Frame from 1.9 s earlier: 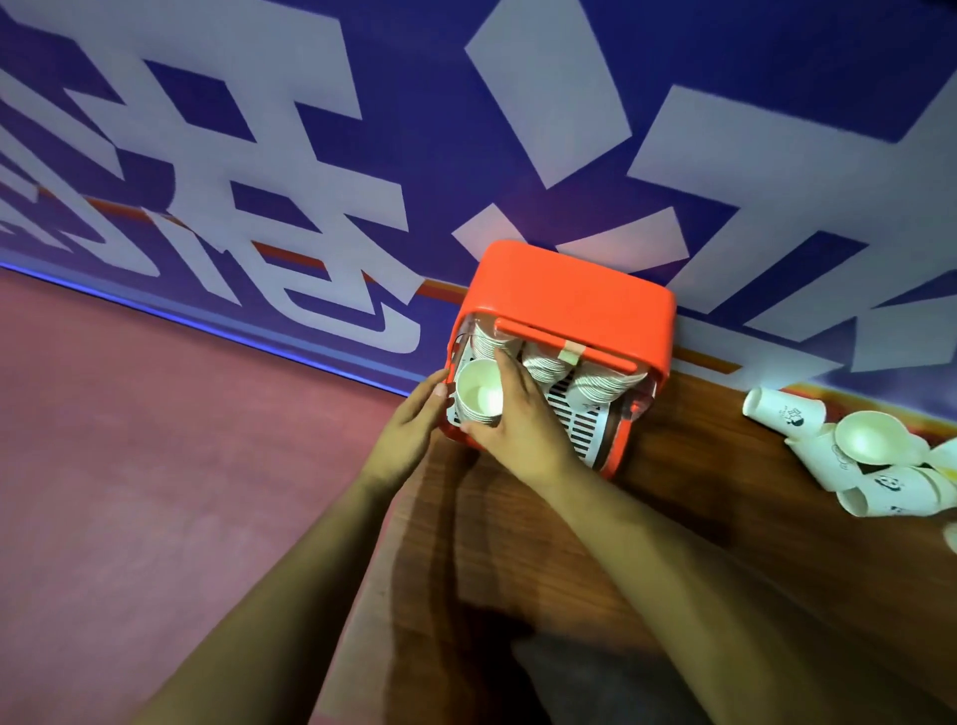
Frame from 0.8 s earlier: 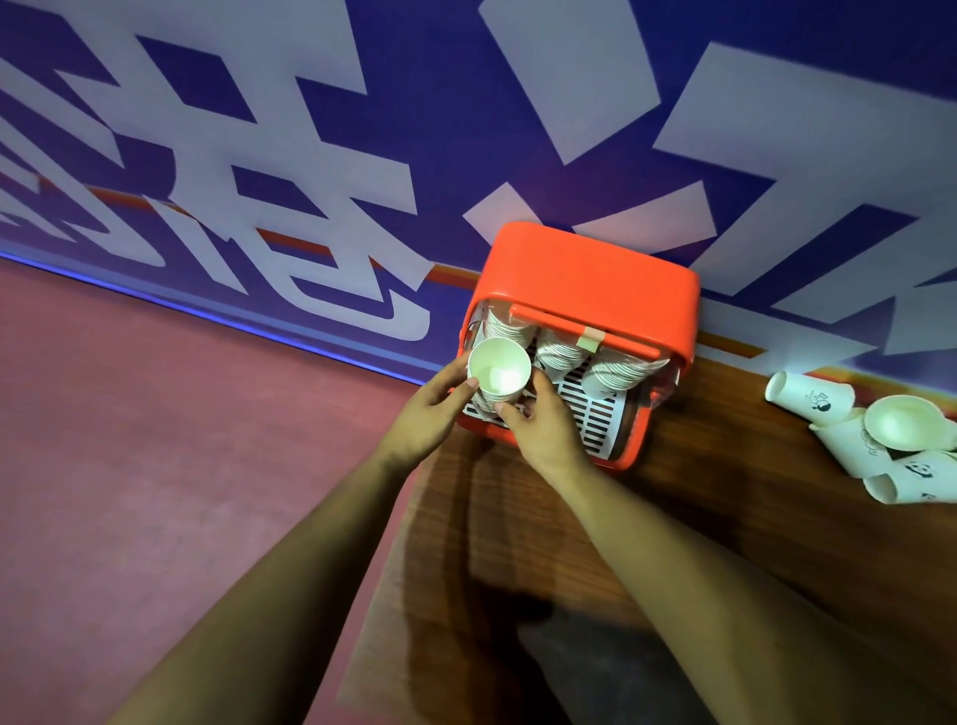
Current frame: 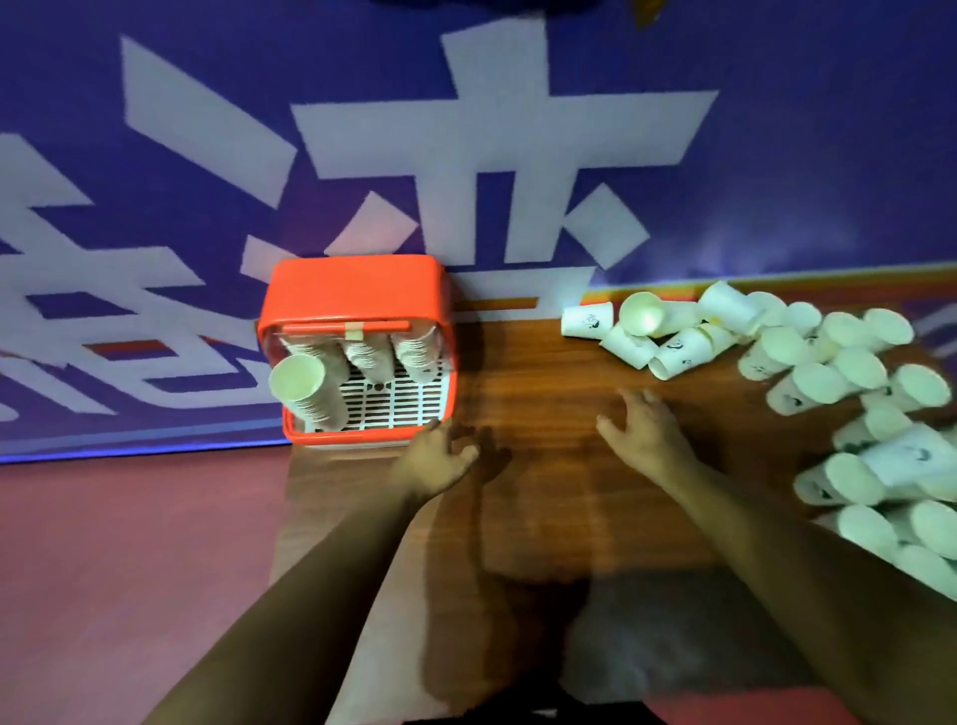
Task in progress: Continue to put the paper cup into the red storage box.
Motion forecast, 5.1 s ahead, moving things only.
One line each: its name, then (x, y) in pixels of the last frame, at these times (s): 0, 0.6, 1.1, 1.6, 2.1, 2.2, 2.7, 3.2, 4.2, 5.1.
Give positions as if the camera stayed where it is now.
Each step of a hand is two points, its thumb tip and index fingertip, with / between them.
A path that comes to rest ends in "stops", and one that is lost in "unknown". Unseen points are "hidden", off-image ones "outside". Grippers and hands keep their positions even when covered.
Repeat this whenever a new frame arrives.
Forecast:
white paper cup with panda print: (644, 314) (655, 314) (652, 316) (661, 331) (557, 393) (515, 409) (361, 402) (385, 397) hidden hidden
white paper cup with yellow mark: (728, 306) (728, 306) (730, 305) (724, 312) (616, 368) (577, 382) (482, 413) (463, 424) (376, 389) (374, 404)
left hand: (475, 449)/(468, 435) (678, 335)/(640, 297) (663, 327)/(641, 293) (685, 329)/(649, 295) (594, 393)/(538, 353) (547, 416)/(497, 373) (386, 414)/(337, 383) (400, 418)/(362, 382) (365, 405)/(348, 369) (362, 426)/(351, 393)
right hand: (598, 414)/(622, 388) (747, 336)/(766, 315) (733, 320)/(756, 306) (733, 324)/(743, 313) (616, 373)/(605, 342) (571, 389)/(571, 356) (460, 424)/(488, 387) (445, 435)/(473, 399) (371, 424)/(378, 369) (375, 427)/(384, 383)

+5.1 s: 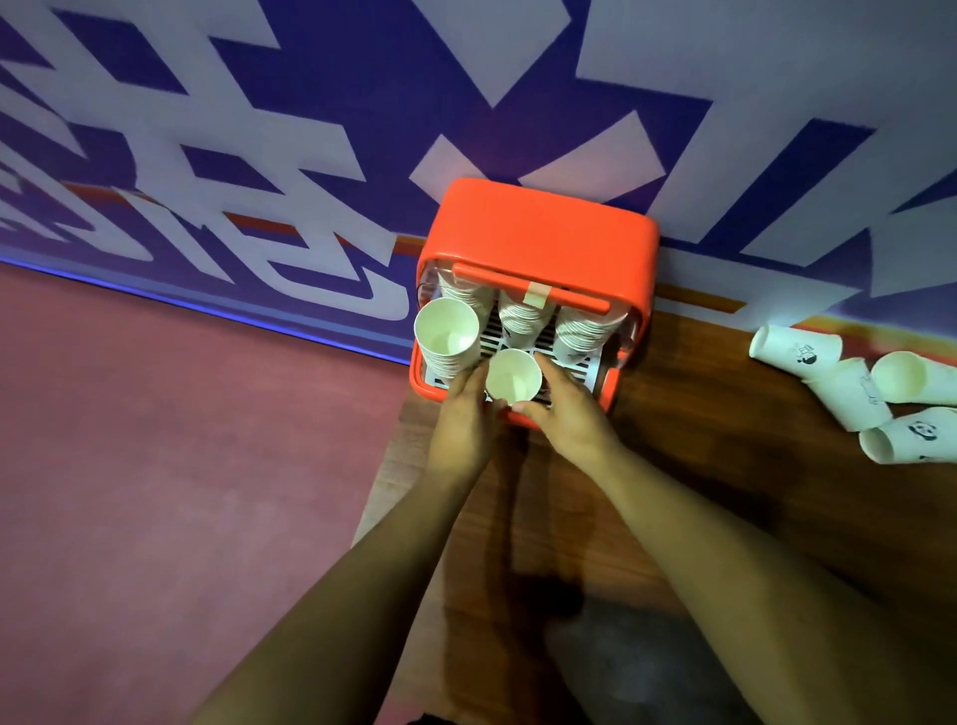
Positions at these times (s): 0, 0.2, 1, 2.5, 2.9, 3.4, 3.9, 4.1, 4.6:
white paper cup with line drawing: (849, 393) (849, 393) (849, 393) (851, 443) (624, 414) (521, 371) (523, 376) (524, 379) hidden
white paper cup with panda print: (909, 438) (909, 438) (909, 438) (894, 477) (728, 449) (653, 426) (610, 407) (584, 378) (526, 362)
left hand: (499, 403)/(497, 360) (496, 400)/(491, 369) (736, 475)/(721, 464) (852, 448)/(824, 435) (647, 443)/(609, 376) (547, 401)/(497, 336) (541, 409)/(494, 352) (511, 396)/(501, 380) (516, 378)/(499, 338)
right hand: (512, 407)/(532, 356) (509, 404)/(528, 358) (895, 511)/(909, 486) (926, 463)/(948, 470) (755, 444)/(783, 410) (662, 425)/(696, 387) (613, 407)/(644, 369) (581, 394)/(614, 338) (524, 393)/(540, 335)

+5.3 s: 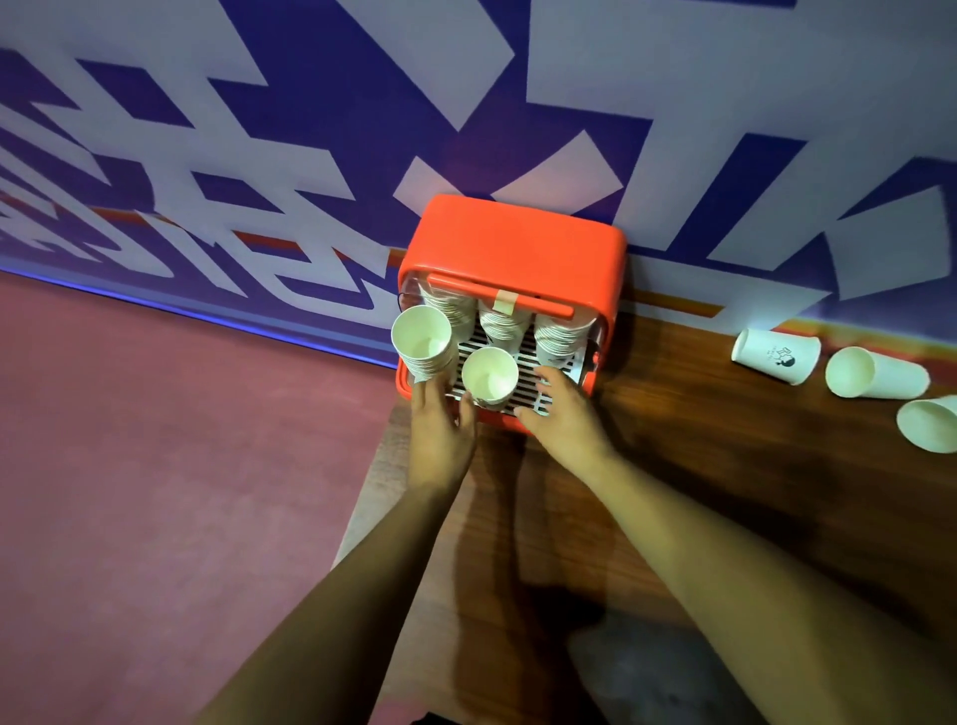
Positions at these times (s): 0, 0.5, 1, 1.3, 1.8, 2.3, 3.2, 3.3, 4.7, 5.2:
white paper cup with black cartoon print: (776, 356) (776, 356) (785, 354) (780, 369) (733, 384) (574, 389) (485, 366) (485, 366) hidden hidden
white paper cup: (875, 375) (875, 375) (863, 375) (835, 394) (789, 393) (653, 411) (556, 382) (535, 367) (490, 372) (489, 374)
left hand: (467, 396)/(458, 376) (677, 406)/(668, 391) (792, 369)/(791, 323) (786, 387)/(789, 330) (755, 409)/(724, 341) (591, 424)/(554, 353) (493, 395)/(456, 354) (486, 384)/(466, 345) (472, 395)/(470, 361) (483, 436)/(473, 421)
right hand: (518, 412)/(531, 371) (825, 421)/(848, 405) (893, 403)/(908, 358) (892, 408)/(872, 364) (795, 416)/(826, 377) (649, 434)/(687, 381) (542, 407)/(577, 355) (521, 396)/(550, 341) (491, 401)/(507, 353) (600, 443)/(626, 403)

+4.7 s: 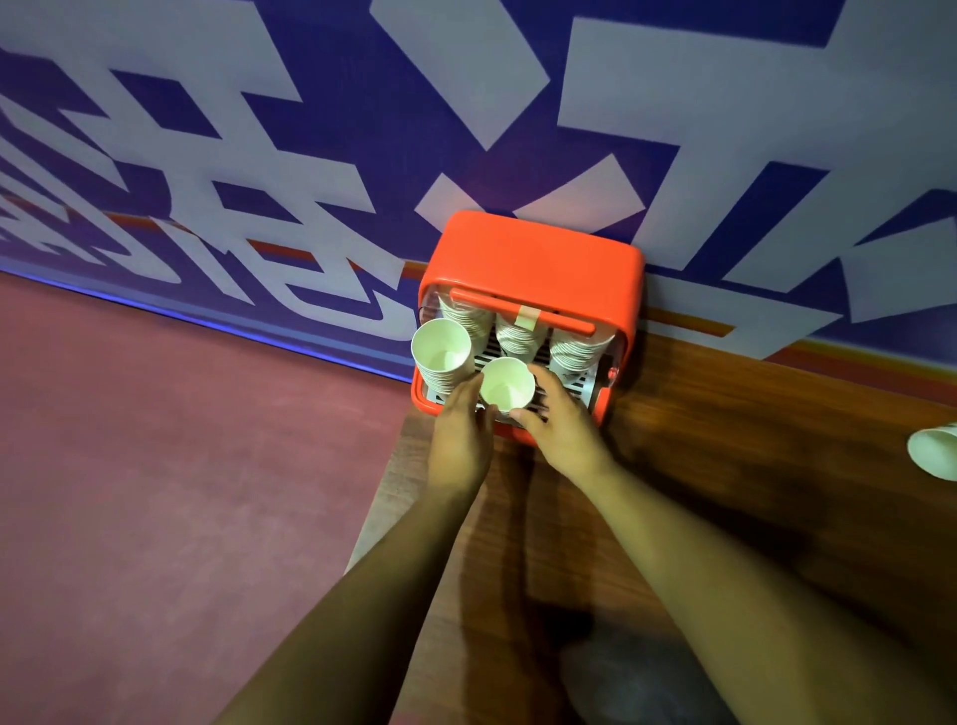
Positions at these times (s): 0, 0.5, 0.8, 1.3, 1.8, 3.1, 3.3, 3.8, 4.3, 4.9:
white paper cup with dark print: hidden hidden outside outside outside (681, 529) (555, 455) (507, 377) (509, 381) hidden
white paper cup: hidden hidden hidden outside outside outside (799, 550) (642, 447) (616, 422) (523, 370)
left hand: (490, 408)/(488, 374) (502, 450)/(491, 435) (689, 491)/(669, 459) outside outside (751, 593)/(661, 506) (609, 501)/(539, 434) (538, 408)/(485, 355) (533, 409)/(482, 355) (500, 382)/(495, 348)
right hand: (509, 415)/(525, 368) (620, 459)/(645, 419) (902, 589)/(943, 552) outside outside outside (771, 553)/(832, 463) (620, 459)/(671, 405) (597, 441)/(640, 390) (506, 394)/(533, 335)

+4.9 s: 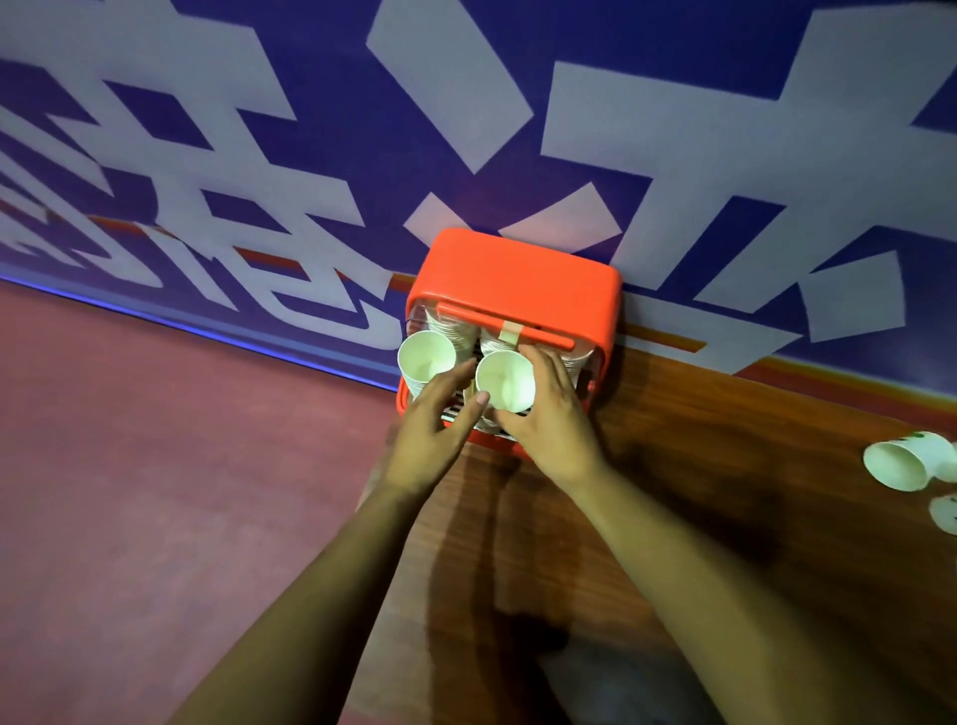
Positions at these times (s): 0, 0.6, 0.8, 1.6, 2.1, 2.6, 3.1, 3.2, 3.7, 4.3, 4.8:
white paper cup: (505, 383) (487, 397) (487, 399) (499, 409) (499, 409) (499, 409) (499, 409) (499, 409) hidden hidden hidden
white paper cup: hidden hidden hidden hidden outside outside outside outside (553, 457) (502, 391) (489, 398)
white paper cup: hidden hidden hidden hidden outside outside outside outside (733, 514) (605, 422) (554, 395)
left hand: (484, 394)/(480, 361) (471, 415)/(465, 383) (468, 419)/(459, 393) (823, 605)/(784, 564) outside outside outside outside (589, 483)/(532, 422) (522, 417)/(479, 355) (470, 402)/(469, 380)
right hand: (489, 405)/(516, 349) (474, 429)/(499, 367) (486, 438)/(508, 379) outside outside outside outside outside (718, 523)/(761, 447) (584, 436)/(624, 387) (535, 414)/(572, 362)

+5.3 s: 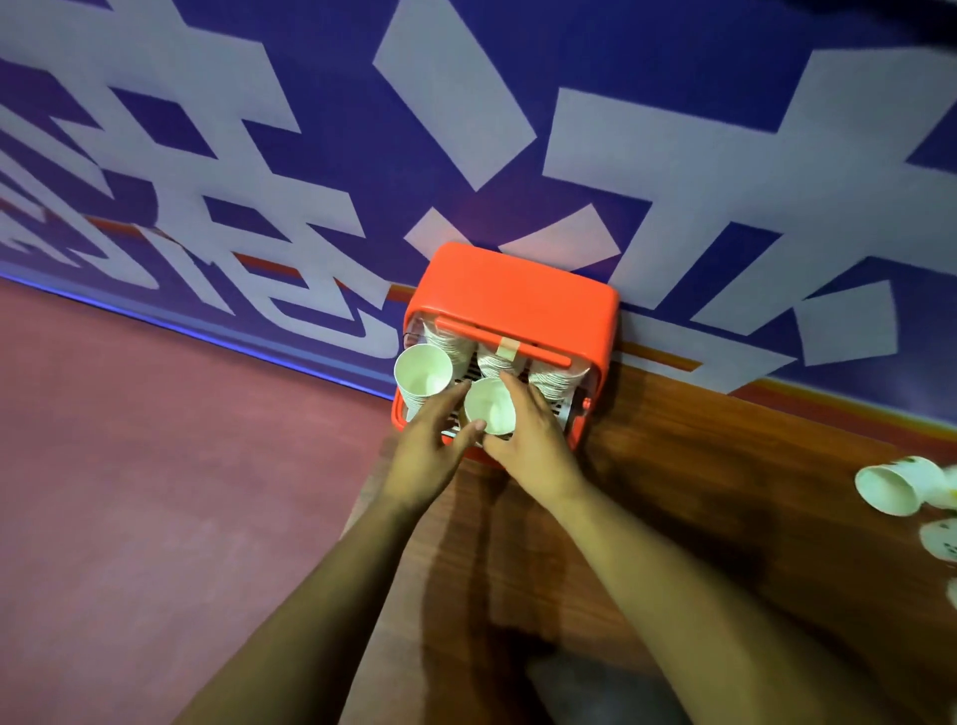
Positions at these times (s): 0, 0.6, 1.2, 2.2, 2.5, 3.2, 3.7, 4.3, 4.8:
white paper cup: outside outside outside outside outside (767, 638) (481, 436) (490, 400) (480, 414)
white paper cup: outside outside outside outside outside (934, 658) (627, 462) (576, 417) (522, 393)
left hand: (482, 423)/(472, 382) (476, 435)/(466, 395) (610, 537)/(592, 501) outside outside (806, 684)/(755, 604) (516, 461)/(453, 413) (506, 425)/(467, 370) (460, 417)/(454, 396)
right hand: (478, 434)/(499, 372) (487, 447)/(506, 391) (816, 598)/(834, 560) outside outside outside (628, 497)/(663, 420) (566, 442)/(601, 379) (509, 420)/(543, 359)

